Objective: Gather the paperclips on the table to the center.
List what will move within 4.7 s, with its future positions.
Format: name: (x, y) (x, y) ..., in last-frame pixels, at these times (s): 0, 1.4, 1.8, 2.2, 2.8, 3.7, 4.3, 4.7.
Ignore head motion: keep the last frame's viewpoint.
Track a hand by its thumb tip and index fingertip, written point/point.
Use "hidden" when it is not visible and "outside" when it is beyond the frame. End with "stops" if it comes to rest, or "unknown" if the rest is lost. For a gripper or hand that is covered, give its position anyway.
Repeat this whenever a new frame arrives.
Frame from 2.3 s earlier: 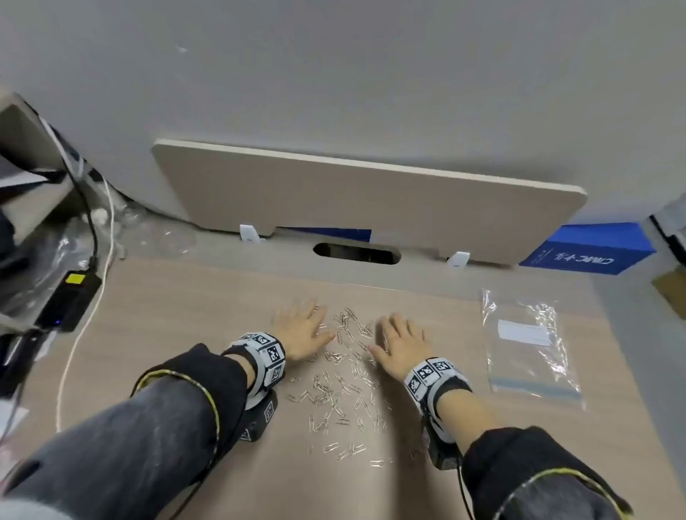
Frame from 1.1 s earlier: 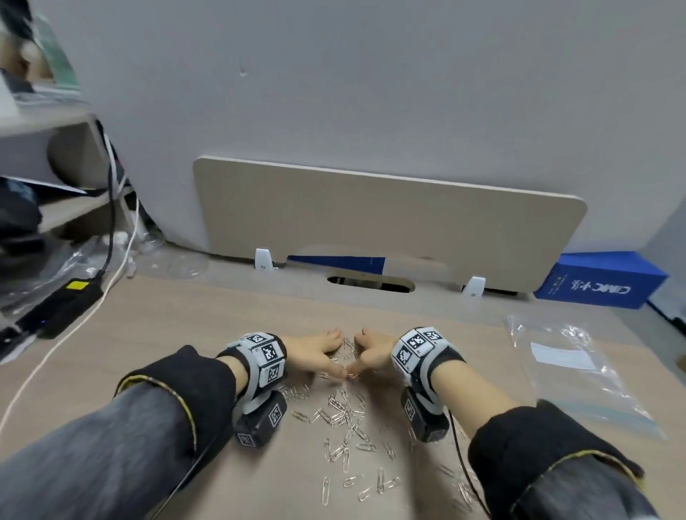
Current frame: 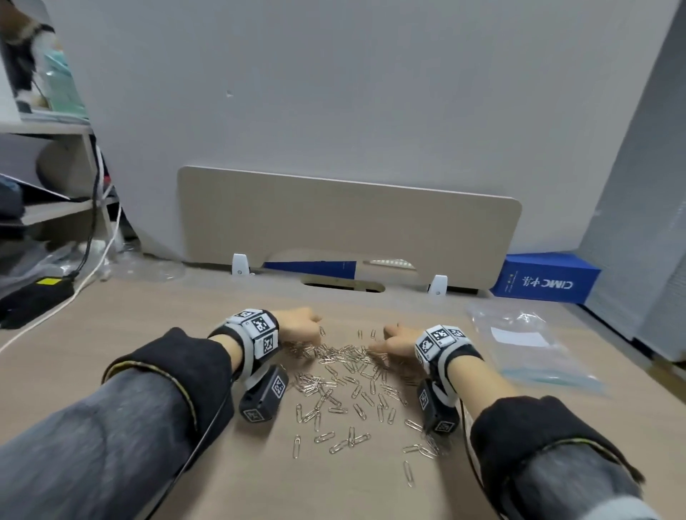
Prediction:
bunch of silver paperclips: (345, 384) (334, 392) (361, 394) (367, 391) (367, 403) (376, 397) (380, 396) (343, 387)
left hand: (316, 343)/(317, 324) (320, 372)/(320, 374) (307, 374)/(288, 381) (325, 401)/(314, 380) (324, 437)/(318, 445) (361, 404)/(361, 409) (338, 398)/(343, 411) (244, 355)/(245, 370)
right hand: (366, 347)/(386, 335) (356, 376)/(365, 340) (432, 383)/(450, 372) (397, 410)/(411, 412) (431, 452)/(431, 438) (407, 406)/(390, 416) (420, 409)/(408, 419) (403, 394)/(399, 403)

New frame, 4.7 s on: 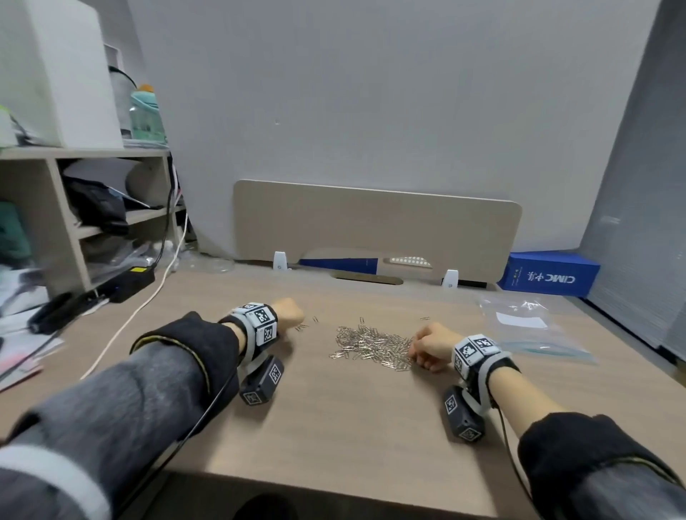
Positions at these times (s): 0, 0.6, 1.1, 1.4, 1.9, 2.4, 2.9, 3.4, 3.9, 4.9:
bunch of silver paperclips: (373, 346) (373, 346) (378, 345) (395, 347) (387, 344) (387, 336) (389, 344) stops
left hand: (294, 319)/(295, 330) (314, 330)/(323, 316) (353, 345)/(353, 345) (376, 327)/(368, 329) (382, 337)/(379, 336) (376, 340)/(379, 338) (381, 342)/(381, 344) (383, 348)/(385, 348) (345, 313)/(352, 318) (320, 328)/(321, 336)
right hand: (417, 353)/(413, 358) (406, 355)/(399, 359) (406, 355)/(400, 359) (463, 325)/(461, 328) (404, 329)/(415, 335) (403, 323)/(408, 326) (453, 328)/(448, 326) (457, 363)/(454, 361) (434, 338)/(438, 342) (440, 349)/(439, 352)

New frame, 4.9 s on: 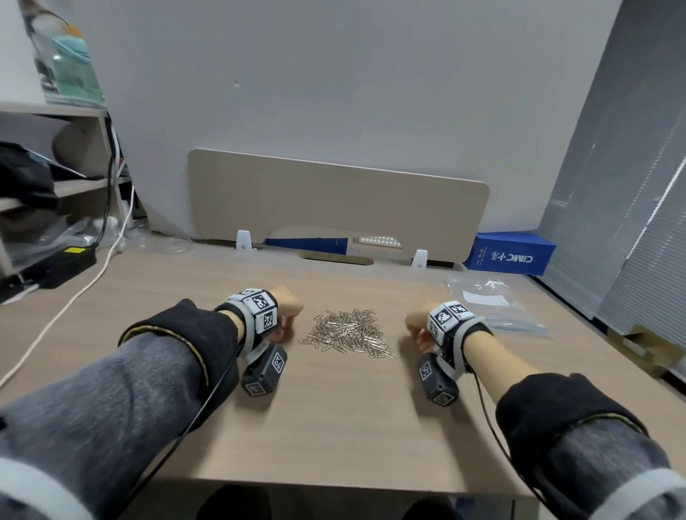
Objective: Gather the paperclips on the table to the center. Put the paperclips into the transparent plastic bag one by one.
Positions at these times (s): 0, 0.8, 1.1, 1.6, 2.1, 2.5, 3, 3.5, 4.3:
transparent zip plastic bag: (493, 305) (493, 305) (493, 305) (493, 305) (493, 305) (493, 305) (493, 305) (484, 301) (424, 250)
left hand: (290, 312)/(291, 320) (328, 347)/(344, 366) (333, 312)/(347, 323) (338, 326)/(344, 328) (348, 317)/(345, 315) (393, 307)/(402, 314) (441, 326)/(442, 332) (459, 319)/(452, 321) (388, 238)/(387, 237)
right hand: (412, 330)/(412, 333) (366, 355)/(364, 367) (364, 321)/(360, 326) (350, 323)/(344, 309) (362, 311)/(370, 304) (482, 310)/(470, 314) (520, 332)/(512, 335) (495, 316)/(488, 320) (465, 250)/(459, 234)

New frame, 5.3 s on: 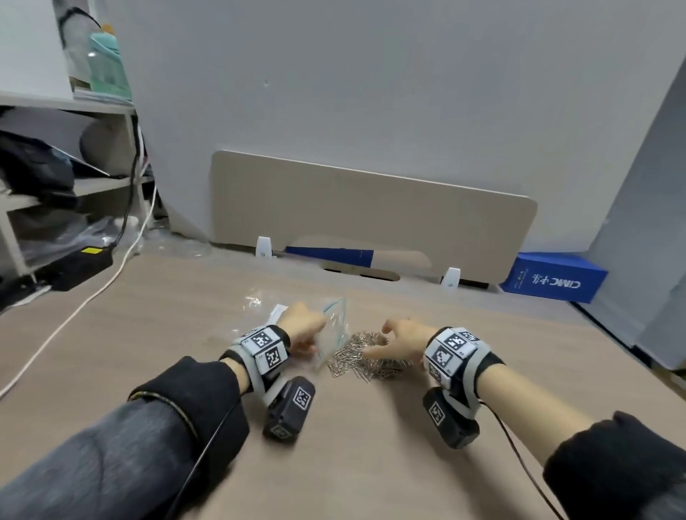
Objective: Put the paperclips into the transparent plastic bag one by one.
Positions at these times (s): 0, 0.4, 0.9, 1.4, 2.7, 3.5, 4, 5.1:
bunch of silver paperclips: (367, 357) (363, 358) (363, 357) (352, 351) (345, 353) (284, 338) stops
transparent zip plastic bag: (295, 322) (289, 320) (284, 315) (273, 315) (266, 315) (262, 318) (264, 314) (269, 319)
left hand: (317, 327)/(319, 332) (321, 324)/(320, 324) (318, 321)/(318, 323) (315, 322)/(316, 322) (306, 319)/(309, 319) (309, 318)/(313, 321) (302, 318)/(307, 316) (310, 321)/(313, 319)
right hand: (362, 354)/(385, 335) (367, 353)/(376, 339) (381, 346)/(381, 340) (335, 307)/(337, 304) (360, 340)/(359, 334) (329, 297)/(325, 299) (333, 356)/(348, 343) (351, 299)/(351, 298)

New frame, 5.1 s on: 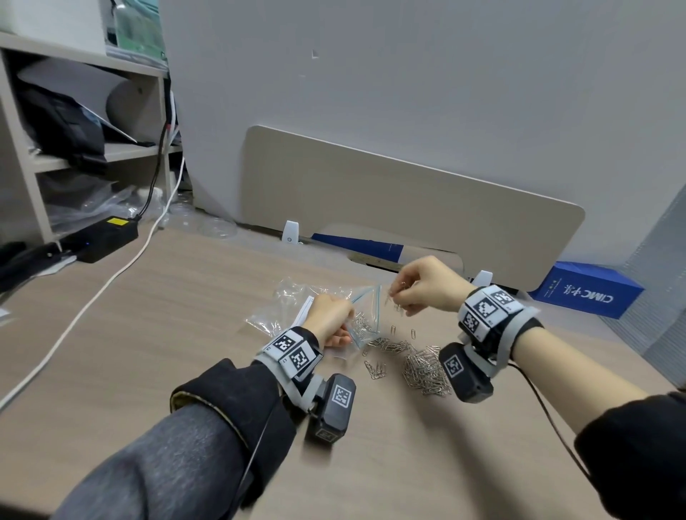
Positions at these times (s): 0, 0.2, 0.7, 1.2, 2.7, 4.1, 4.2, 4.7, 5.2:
bunch of silver paperclips: (420, 367) (420, 367) (420, 367) (420, 367) (420, 367) (420, 367) (420, 367) (420, 367) (418, 382)
transparent zip plastic bag: (316, 314) (315, 317) (320, 308) (323, 301) (344, 301) (341, 300) stops
left hand: (349, 317)/(352, 316) (352, 317)/(355, 318) (340, 318)/(350, 313) (331, 295)/(331, 284) (355, 286)/(350, 297) (355, 284)/(350, 299) (351, 288)/(349, 298) (322, 295)/(331, 292) (327, 296)/(337, 296)
right hand: (396, 299)/(396, 298) (369, 306)/(365, 304) (387, 316)/(397, 328) (384, 292)/(384, 308) (411, 362)/(421, 330) (385, 276)/(389, 278) (366, 286)/(369, 287) (390, 320)/(393, 315) (379, 349)/(376, 344)

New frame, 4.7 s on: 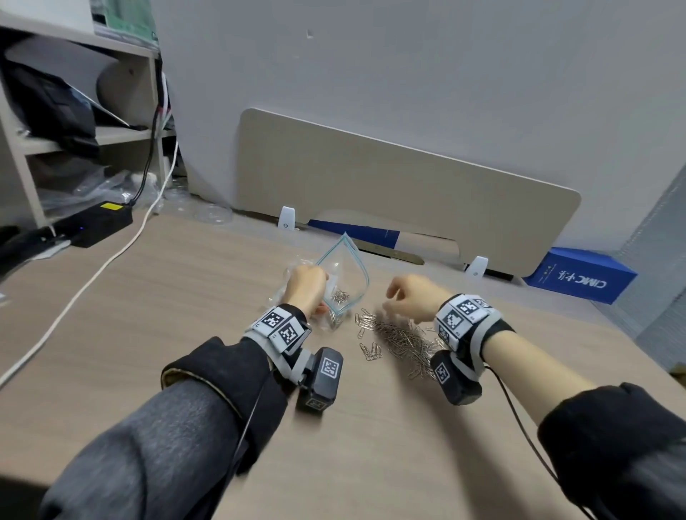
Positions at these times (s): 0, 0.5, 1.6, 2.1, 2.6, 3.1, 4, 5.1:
bunch of silver paperclips: (402, 341) (407, 351) (424, 372) (417, 367) (431, 374) (410, 342) (416, 338) (409, 336)
transparent zip plastic bag: (330, 281) (333, 283) (335, 285) (336, 286) (346, 286) (353, 291) stops
left hand: (318, 279)/(327, 276) (323, 280)/(332, 279) (326, 281)/(333, 281) (327, 280)/(335, 282) (334, 281)/(338, 282) (348, 281)/(350, 286) (350, 280)/(350, 287) (351, 276)/(352, 286)
right hand: (385, 303)/(388, 298) (374, 332)/(371, 327) (385, 345)/(381, 343) (383, 333)/(374, 336) (385, 339)/(382, 341) (415, 368)/(412, 370) (434, 336)/(448, 343) (405, 323)/(411, 321)

